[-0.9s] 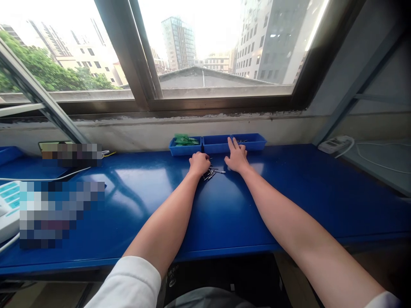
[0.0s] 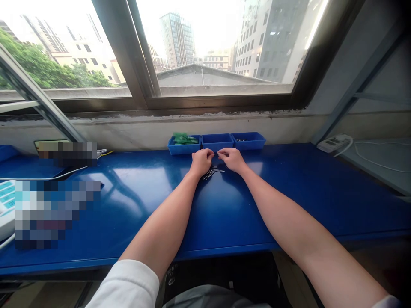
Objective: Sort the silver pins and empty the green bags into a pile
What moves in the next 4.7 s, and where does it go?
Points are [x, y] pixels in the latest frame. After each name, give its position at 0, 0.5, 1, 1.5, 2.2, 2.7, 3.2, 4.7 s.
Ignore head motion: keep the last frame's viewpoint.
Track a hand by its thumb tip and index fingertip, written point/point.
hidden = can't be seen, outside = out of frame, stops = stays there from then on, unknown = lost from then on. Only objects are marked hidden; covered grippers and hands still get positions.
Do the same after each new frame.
silver pin: [216, 153] [219, 146] hidden hidden hidden hidden hidden hidden
left hand: [212, 155]/[214, 155] [205, 153]/[204, 152] [211, 156]/[209, 159] [212, 159]/[210, 159] [218, 157]/[215, 159] [216, 155]/[216, 160] [218, 155]/[220, 155] [211, 157]/[212, 158]
right hand: [220, 155]/[216, 154] [222, 154]/[220, 145] [224, 156]/[229, 139] [221, 155]/[223, 144] [220, 161]/[218, 162] [219, 159]/[221, 163] [217, 150]/[221, 156] [233, 153]/[239, 139]

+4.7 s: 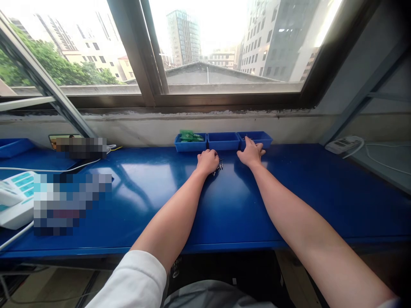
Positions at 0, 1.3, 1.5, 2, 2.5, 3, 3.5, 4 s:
silver pin: hidden hidden hidden hidden [221, 151] [223, 150] [238, 141] hidden
right hand: [239, 151]/[245, 137] [221, 162]/[220, 159] [220, 162]/[219, 160] [219, 161]/[222, 158] [224, 154]/[220, 155] [224, 148]/[226, 151] [239, 145]/[239, 139] [234, 151]/[242, 135]

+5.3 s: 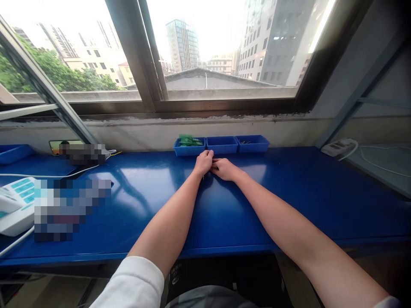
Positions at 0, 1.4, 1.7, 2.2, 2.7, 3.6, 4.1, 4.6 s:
left hand: [212, 151]/[215, 155] [216, 149]/[217, 154] [216, 152]/[217, 156] [218, 153]/[221, 154] [217, 154]/[220, 153] [213, 158]/[214, 158] [218, 159]/[216, 159] [219, 159]/[215, 160]
right hand: [210, 169]/[206, 172] [212, 167]/[209, 168] [215, 166]/[212, 167] [220, 153]/[219, 157] [221, 153]/[221, 153] [238, 155]/[240, 143] [233, 158]/[237, 155] [233, 165]/[233, 163]

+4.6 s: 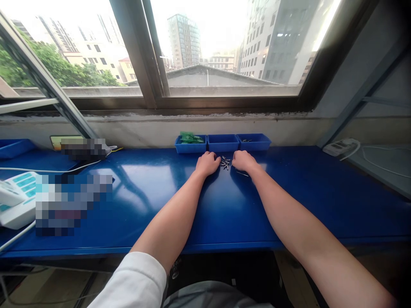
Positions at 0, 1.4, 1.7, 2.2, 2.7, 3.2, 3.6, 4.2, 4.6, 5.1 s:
right hand: [234, 163]/[234, 161] [227, 148]/[228, 152] [227, 150]/[226, 150] [227, 153]/[224, 148] [236, 154]/[245, 138] [237, 154]/[246, 140] [240, 152]/[250, 142] [223, 162]/[224, 160] [224, 160]/[224, 162] [224, 153]/[225, 159]

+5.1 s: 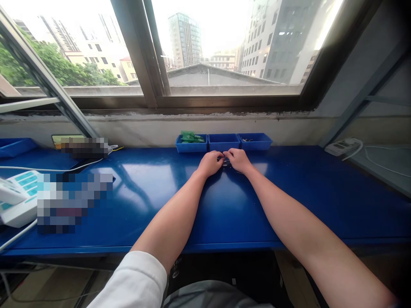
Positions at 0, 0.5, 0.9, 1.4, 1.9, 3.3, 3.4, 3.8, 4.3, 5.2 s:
silver pin: [223, 154] [223, 153] [235, 145] hidden hidden hidden hidden hidden hidden hidden
left hand: [223, 158]/[225, 158] [220, 156]/[221, 158] [217, 155]/[216, 150] [218, 157]/[217, 155] [220, 158]/[218, 156] [224, 161]/[223, 158] [224, 160]/[224, 158] [224, 157]/[224, 158] [222, 156]/[222, 156] [219, 155]/[207, 157]
right hand: [224, 152]/[226, 158] [225, 152]/[224, 155] [236, 148]/[234, 144] [245, 148]/[250, 138] [238, 152]/[240, 149] [227, 157]/[226, 160] [227, 156]/[226, 160] [227, 153]/[228, 161] [228, 153]/[226, 153] [242, 152]/[247, 138]

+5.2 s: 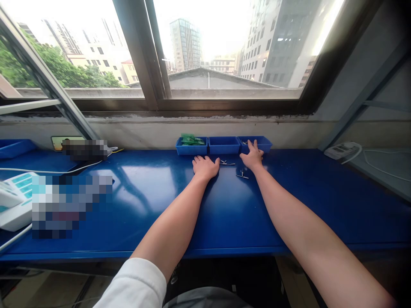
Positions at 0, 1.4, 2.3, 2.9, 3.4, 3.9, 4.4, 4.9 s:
silver pin: hidden [225, 161] [226, 160] [226, 158] [225, 155] [241, 144] hidden hidden
left hand: [219, 158]/[207, 159] [223, 164]/[227, 162] [225, 163]/[227, 161] [225, 159]/[224, 163] [223, 156]/[224, 158] [216, 155]/[217, 156] [217, 156]/[218, 159] [216, 160]/[213, 161]
right hand: [242, 154]/[247, 141] [226, 163]/[225, 164] [227, 160]/[227, 163] [227, 155]/[228, 163] [228, 154]/[226, 155] [230, 155]/[232, 143] [229, 159]/[233, 144] [227, 161]/[231, 162]

